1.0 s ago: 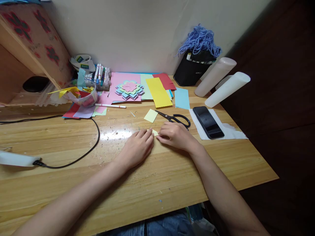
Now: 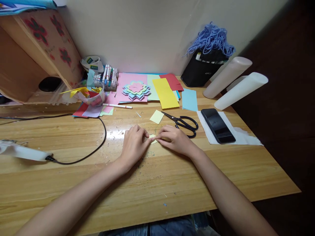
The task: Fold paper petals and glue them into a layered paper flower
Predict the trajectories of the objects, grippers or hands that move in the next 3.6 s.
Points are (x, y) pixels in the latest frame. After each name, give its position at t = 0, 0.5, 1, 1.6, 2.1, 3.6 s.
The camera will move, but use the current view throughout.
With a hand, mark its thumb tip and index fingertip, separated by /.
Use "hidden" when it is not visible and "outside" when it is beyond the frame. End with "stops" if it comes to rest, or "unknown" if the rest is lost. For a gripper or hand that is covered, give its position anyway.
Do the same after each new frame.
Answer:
left hand: (153, 138)/(147, 137) (153, 138)/(149, 137) (152, 141)/(154, 139) (155, 146)/(154, 139) (150, 145)/(151, 141) (155, 147)/(153, 146)

